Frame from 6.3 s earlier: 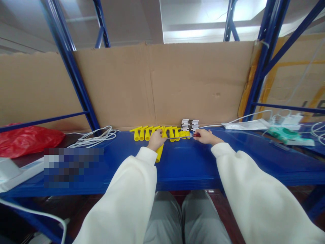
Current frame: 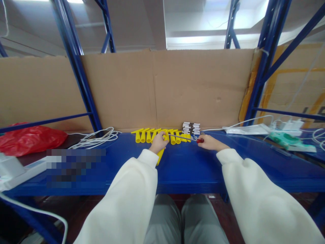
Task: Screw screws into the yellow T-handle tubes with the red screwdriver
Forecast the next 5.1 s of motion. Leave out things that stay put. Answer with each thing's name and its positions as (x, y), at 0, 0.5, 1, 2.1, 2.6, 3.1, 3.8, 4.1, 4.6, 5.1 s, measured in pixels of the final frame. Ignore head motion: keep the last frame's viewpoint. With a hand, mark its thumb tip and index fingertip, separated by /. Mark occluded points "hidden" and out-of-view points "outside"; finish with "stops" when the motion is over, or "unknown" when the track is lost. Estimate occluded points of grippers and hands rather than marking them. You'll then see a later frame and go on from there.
yellow T-handle tube: (162, 149) (162, 149) (162, 149) (162, 149) (163, 147) (174, 140) (175, 140) (170, 141) stops
red-handled screwdriver: (192, 140) (193, 141) (193, 141) (190, 147) (189, 146) (191, 144) stops
left hand: (167, 141)/(167, 136) (166, 141)/(167, 136) (166, 141)/(167, 135) (166, 140)/(166, 134) (168, 138)/(168, 132) (176, 142)/(181, 135) (176, 142)/(182, 135) (174, 139)/(178, 132) stops
right hand: (199, 144)/(198, 144) (198, 144)/(198, 145) (197, 145)/(198, 145) (196, 148)/(195, 147) (193, 144)/(189, 141) (183, 138)/(181, 137) (182, 136)/(183, 138) (194, 136)/(193, 138) (199, 138)/(197, 139) (201, 137)/(198, 138)

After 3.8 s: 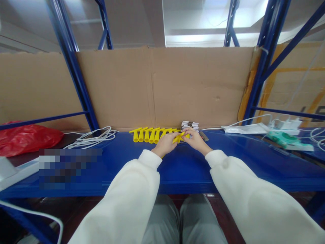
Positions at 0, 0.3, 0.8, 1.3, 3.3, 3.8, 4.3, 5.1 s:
yellow T-handle tube: (174, 140) (169, 140) (169, 141) (169, 141) (187, 143) (186, 142) (173, 124) (171, 136)
left hand: (175, 141)/(181, 135) (172, 139)/(176, 131) (173, 139)/(176, 131) (173, 139)/(176, 131) (192, 134)/(195, 133) (191, 133)/(193, 132) (175, 126)/(176, 118) (174, 135)/(180, 127)
right hand: (181, 136)/(182, 138) (192, 135)/(192, 137) (198, 137)/(196, 138) (199, 136)/(197, 138) (198, 130)/(198, 133) (199, 131)/(198, 135) (195, 141)/(195, 145) (192, 141)/(191, 144)

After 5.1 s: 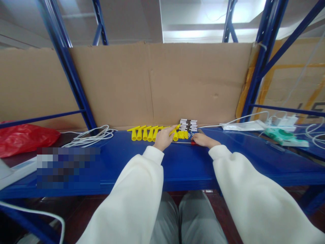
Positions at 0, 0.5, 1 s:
left hand: (172, 133)/(178, 125) (172, 138)/(181, 136) (173, 139)/(181, 136)

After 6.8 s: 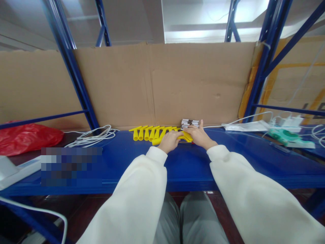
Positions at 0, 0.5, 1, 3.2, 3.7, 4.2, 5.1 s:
left hand: (178, 139)/(184, 136) (179, 138)/(185, 136) (178, 138)/(185, 137) (172, 133)/(176, 128) stops
right hand: (189, 134)/(181, 131) (191, 135)/(183, 132) (190, 135)/(182, 133) (187, 133)/(188, 133) unknown

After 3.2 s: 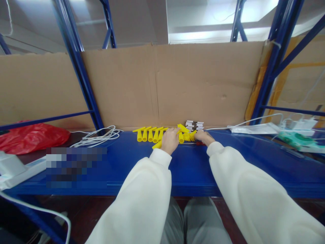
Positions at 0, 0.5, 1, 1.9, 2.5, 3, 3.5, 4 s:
yellow T-handle tube: (172, 138) (171, 138) (171, 138) (171, 138) (172, 139) (181, 134) (189, 130) (134, 130)
left hand: (176, 134)/(181, 129) (177, 134)/(181, 129) (176, 134)/(181, 129) (176, 134)/(181, 129) (178, 137)/(183, 133) (180, 138)/(184, 129) (180, 136)/(183, 128) (136, 133)/(134, 133)

